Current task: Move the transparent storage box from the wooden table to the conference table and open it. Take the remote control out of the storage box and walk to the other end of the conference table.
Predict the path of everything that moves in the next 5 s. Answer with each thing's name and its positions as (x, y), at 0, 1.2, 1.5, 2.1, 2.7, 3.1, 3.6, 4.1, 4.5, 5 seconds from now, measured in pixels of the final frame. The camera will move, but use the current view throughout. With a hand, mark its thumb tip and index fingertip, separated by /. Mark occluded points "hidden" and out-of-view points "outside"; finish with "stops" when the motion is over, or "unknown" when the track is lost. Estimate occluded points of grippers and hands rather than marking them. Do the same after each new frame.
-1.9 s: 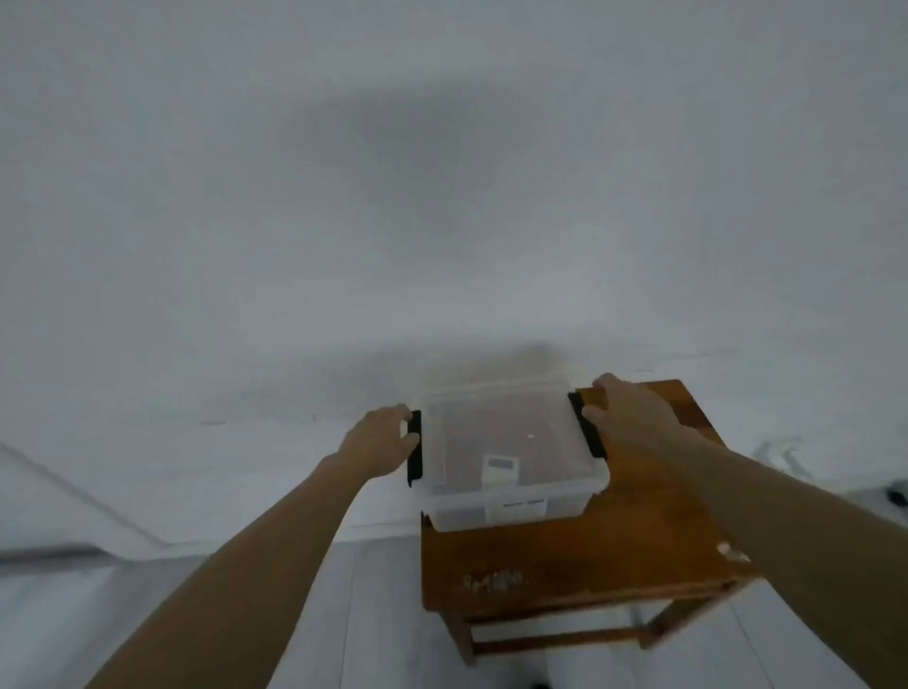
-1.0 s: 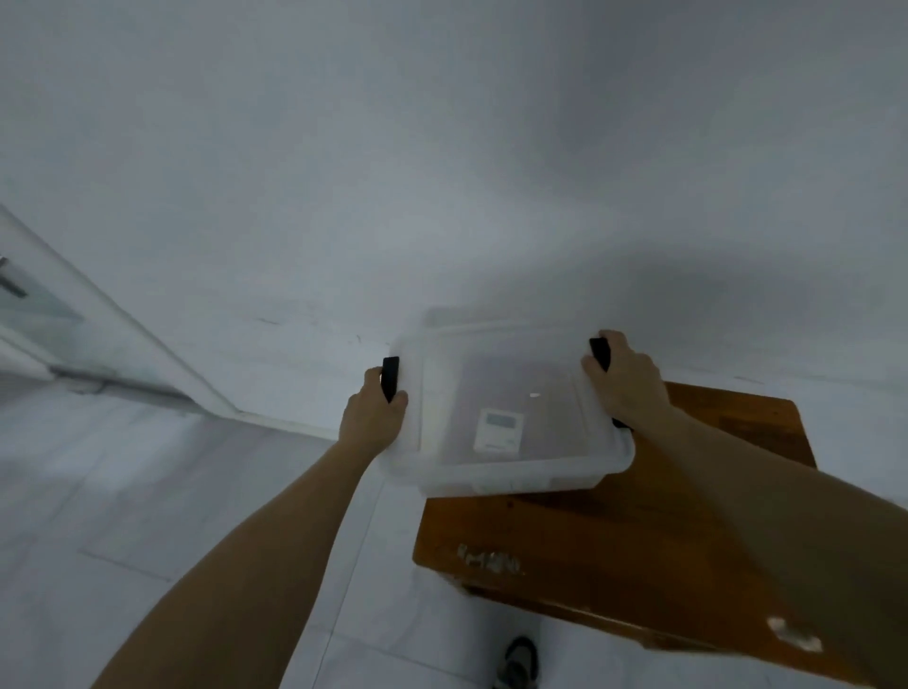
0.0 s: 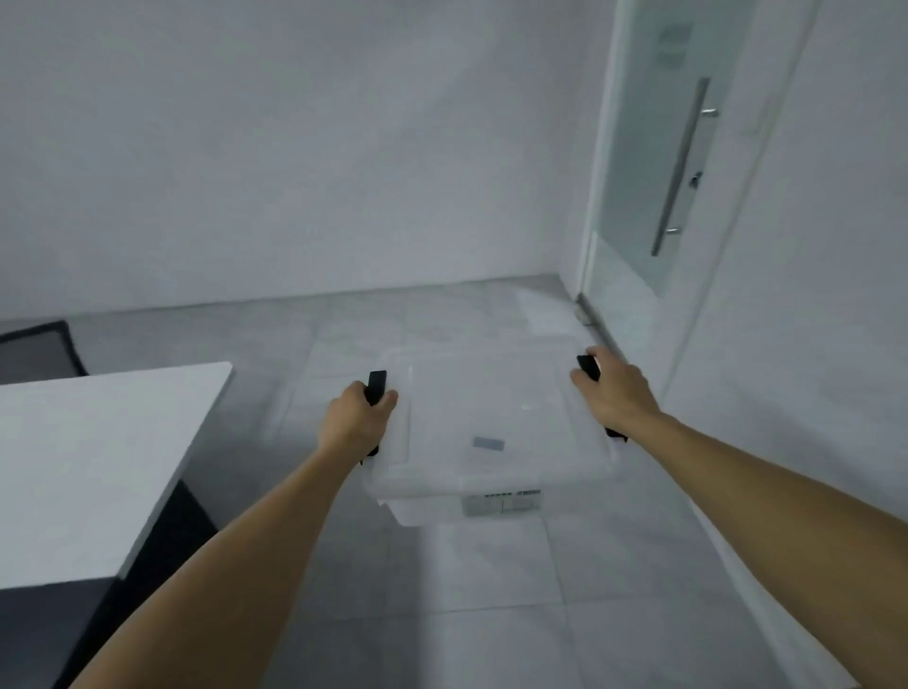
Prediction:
transparent storage box: (490, 443) outside outside outside outside stops
transparent box lid: (490, 418) outside outside outside outside outside outside outside outside outside
small white remote control with display: (487, 453) outside outside outside stops
left hand: (390, 391)/(370, 401) outside outside outside outside outside outside outside outside outside
right hand: (576, 366)/(588, 353) outside outside outside outside outside outside outside outside outside

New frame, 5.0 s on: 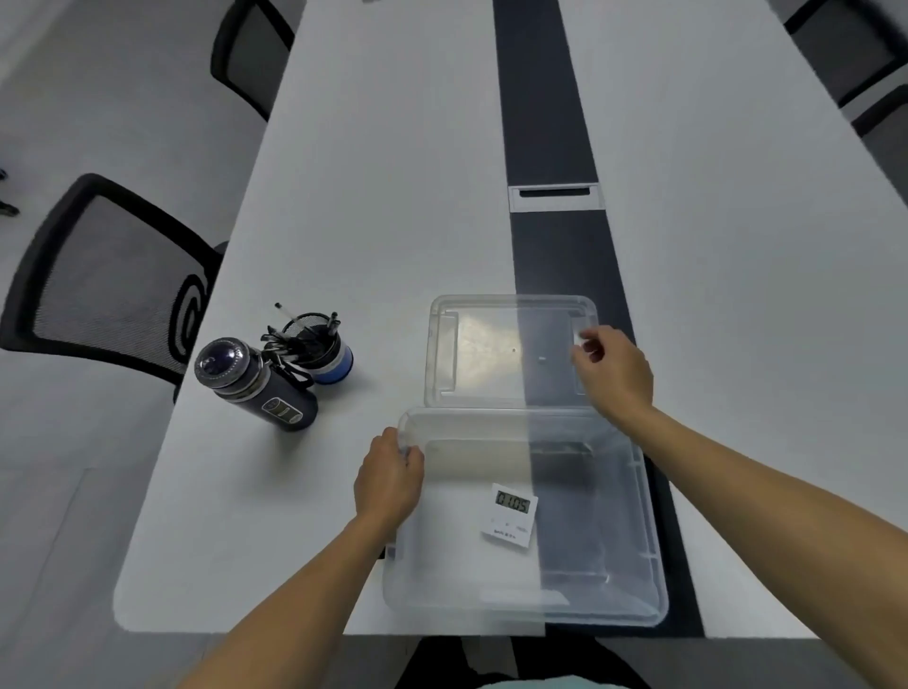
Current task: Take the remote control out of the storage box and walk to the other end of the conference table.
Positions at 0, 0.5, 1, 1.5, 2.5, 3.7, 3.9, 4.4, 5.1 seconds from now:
small white remote control with display: (509, 514) (506, 512) (520, 508) (698, 525) outside outside outside outside outside
left hand: (411, 442)/(405, 444) (414, 460)/(402, 420) (410, 468)/(398, 431) (555, 433)/(558, 393) outside outside outside outside outside
right hand: (574, 344)/(581, 334) (509, 549)/(527, 497) (513, 520)/(530, 513) (710, 534)/(726, 530) outside outside outside outside outside

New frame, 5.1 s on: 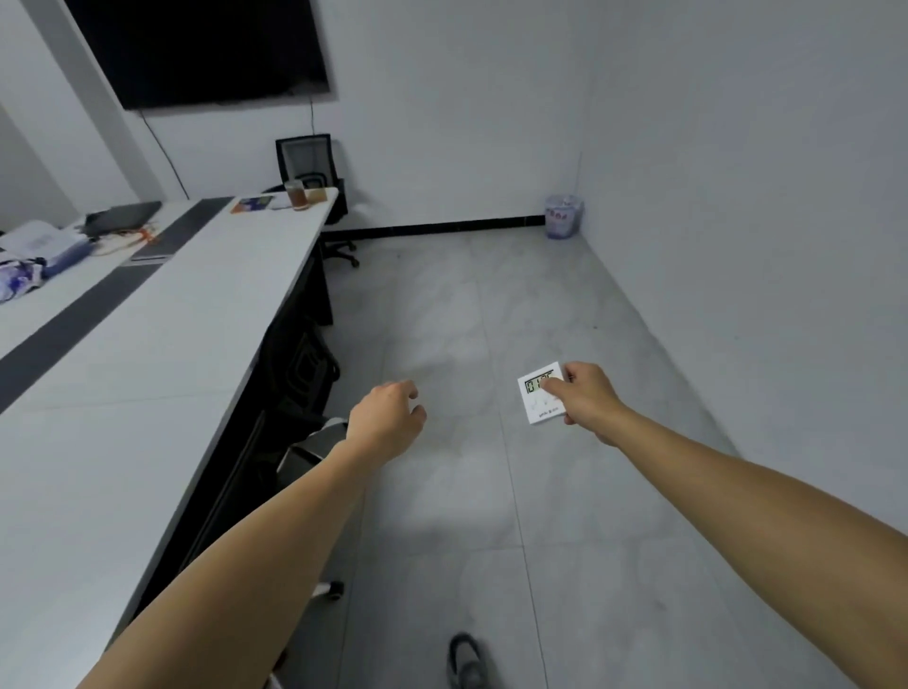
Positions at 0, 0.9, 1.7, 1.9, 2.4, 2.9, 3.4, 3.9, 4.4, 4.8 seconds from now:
small white remote control with display: (542, 392) (480, 196) (424, 150) (421, 149) (398, 133) (364, 122) (329, 123) (283, 134) (244, 149) (228, 153)
left hand: (418, 403)/(412, 390) (420, 199)/(416, 198) (382, 151)/(380, 152) (382, 149)/(379, 150) (367, 136)/(365, 139) (338, 128)/(336, 131) (310, 129)/(309, 133) (276, 140)/(272, 144) (255, 156)/(250, 160) (248, 161)/(246, 166)
right hand: (545, 382)/(545, 387) (481, 190)/(483, 195) (425, 146)/(426, 150) (421, 145)/(423, 150) (399, 129)/(400, 133) (363, 118)/(366, 122) (327, 120)/(328, 123) (280, 131)/(281, 133) (242, 146)/(242, 149) (224, 152)/(227, 153)

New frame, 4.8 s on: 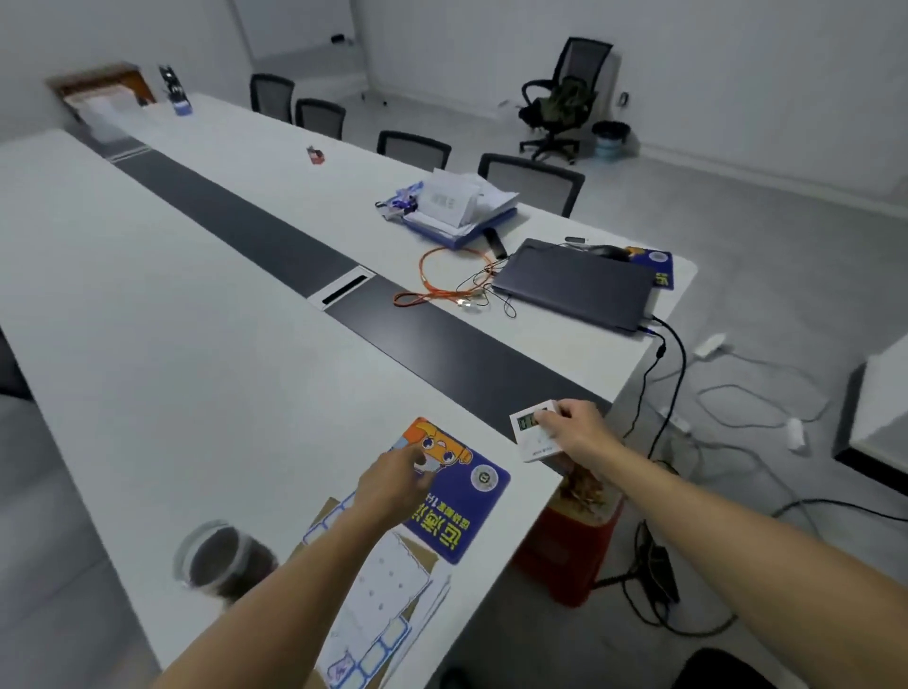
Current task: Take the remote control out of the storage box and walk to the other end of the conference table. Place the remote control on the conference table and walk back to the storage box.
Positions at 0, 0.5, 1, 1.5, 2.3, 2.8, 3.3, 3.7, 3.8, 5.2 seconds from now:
small white remote control with display: (536, 430) (448, 367) (401, 350) (387, 346) (357, 341) (358, 354) (356, 364) (370, 389) (379, 393) (390, 323)
left hand: (437, 472)/(421, 461) (385, 392)/(379, 385) (394, 360)/(375, 334) (377, 349)/(369, 338) (354, 336)/(342, 317) (348, 360)/(336, 328) (330, 368)/(331, 373) (334, 383)/(344, 389) (343, 384)/(353, 392) (354, 397)/(325, 392)
right hand: (536, 414)/(539, 427) (447, 351)/(452, 360) (401, 334)/(402, 338) (402, 338)/(392, 340) (379, 338)/(369, 350) (377, 349)/(367, 357) (374, 383)/(359, 340) (378, 362)/(376, 376) (386, 371)/(388, 383) (389, 320)/(399, 317)

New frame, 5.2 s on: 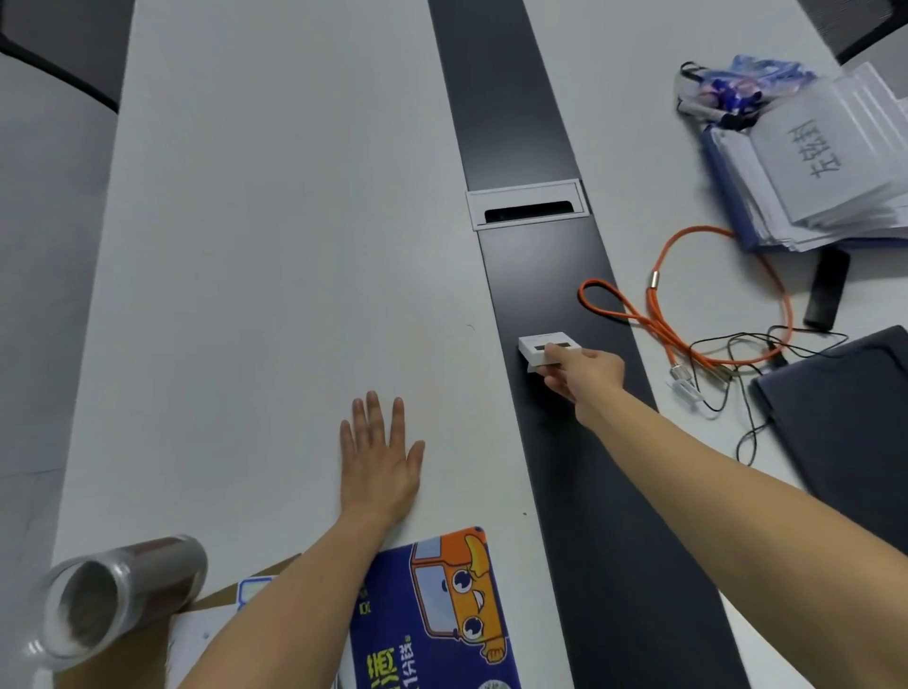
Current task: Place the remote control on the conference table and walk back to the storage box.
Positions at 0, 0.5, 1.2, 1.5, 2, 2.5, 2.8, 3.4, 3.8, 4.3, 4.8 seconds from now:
small white remote control with display: (548, 349) (545, 333) (551, 325) (542, 343) (542, 343) hidden hidden hidden hidden hidden hidden
left hand: (417, 437)/(390, 395) (415, 441)/(388, 400) (417, 439)/(392, 396) (395, 434)/(385, 417) (8, 628)/(18, 586) outside unknown
right hand: (549, 351)/(568, 353) (525, 341)/(568, 321) (536, 333)/(581, 311) (524, 342)/(535, 324) (226, 466)/(235, 423) outside outside outside outside outside outside

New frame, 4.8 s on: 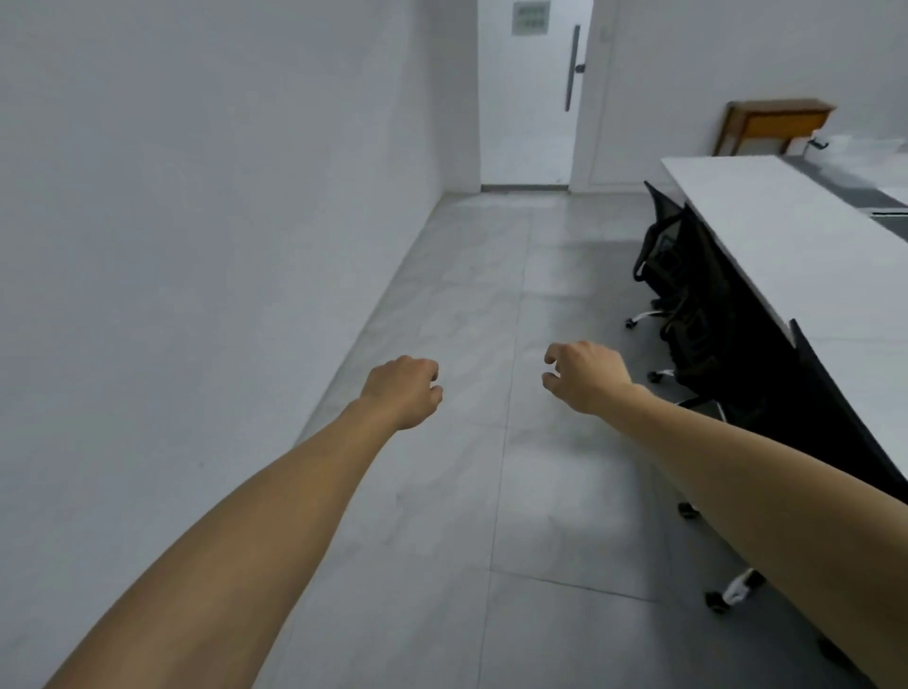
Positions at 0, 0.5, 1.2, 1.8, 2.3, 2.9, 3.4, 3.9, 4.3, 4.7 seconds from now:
left hand: (437, 382)/(428, 375) (463, 244)/(459, 243) (461, 161)/(458, 164) (505, 126)/(503, 130) (523, 107)/(522, 109) (578, 97)/(578, 100) (619, 89)/(619, 92) (676, 85)/(678, 87) (733, 82)/(736, 84) (784, 82)/(787, 86)
right hand: (546, 371)/(548, 357) (538, 245)/(543, 241) (512, 168)/(517, 166) (545, 131)/(549, 131) (558, 115)/(563, 115) (608, 105)/(614, 106) (645, 98)/(651, 98) (696, 94)/(701, 96) (750, 93)/(756, 95) (796, 96)/(802, 99)

